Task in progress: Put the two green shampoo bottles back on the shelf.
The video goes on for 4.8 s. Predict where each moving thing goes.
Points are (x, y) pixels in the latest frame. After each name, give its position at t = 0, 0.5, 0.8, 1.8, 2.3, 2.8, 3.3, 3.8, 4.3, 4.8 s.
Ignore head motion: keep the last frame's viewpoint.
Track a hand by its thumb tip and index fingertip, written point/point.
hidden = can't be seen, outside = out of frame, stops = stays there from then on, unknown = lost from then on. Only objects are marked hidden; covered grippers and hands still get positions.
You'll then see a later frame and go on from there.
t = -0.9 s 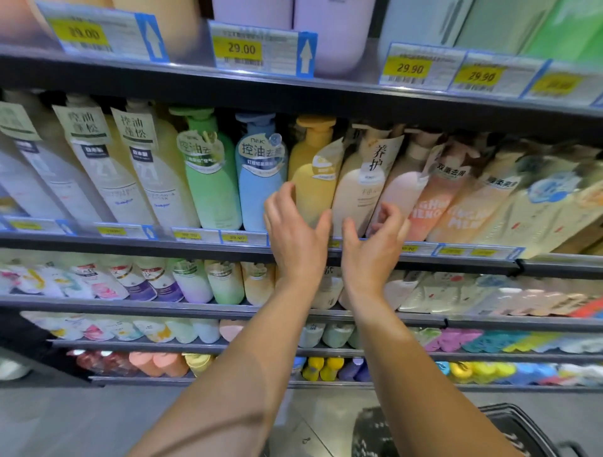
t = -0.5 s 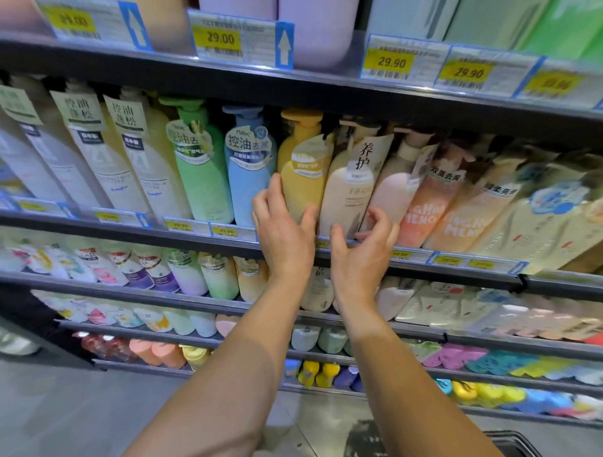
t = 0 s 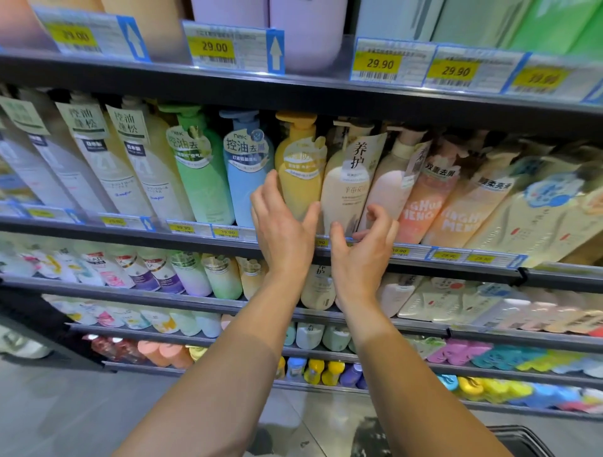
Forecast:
left hand: (315, 202)/(272, 172) (308, 199)/(270, 167) (306, 202)/(271, 166) (299, 185)/(272, 152) (299, 179)/(280, 160) (301, 176)/(279, 171) (303, 178)/(280, 164) (360, 187)/(336, 151) (359, 174)/(336, 167) (366, 178)/(336, 173)
right hand: (335, 223)/(365, 207) (328, 217)/(361, 197) (331, 217)/(370, 189) (337, 188)/(377, 163) (335, 187)/(369, 179) (335, 183)/(369, 177) (335, 182)/(373, 170) (398, 190)/(420, 185) (386, 190)/(410, 195) (381, 186)/(408, 184)

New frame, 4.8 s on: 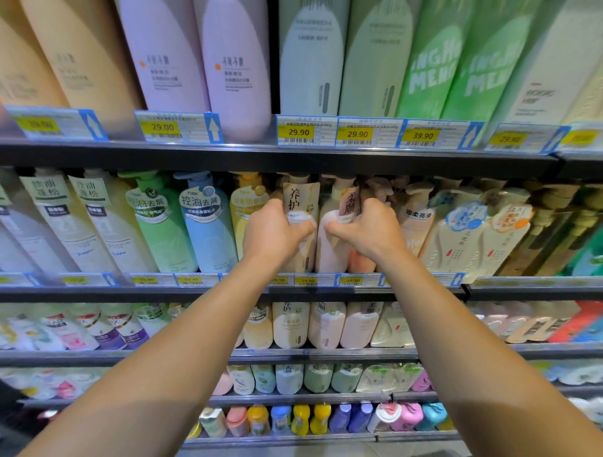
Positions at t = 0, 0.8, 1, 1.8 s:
left hand: (311, 218)/(285, 216) (307, 219)/(287, 219) (308, 219)/(286, 219) (254, 279)/(238, 231)
right hand: (324, 224)/(349, 220) (318, 215)/(354, 215) (319, 215)/(356, 215) (282, 293)/(296, 243)

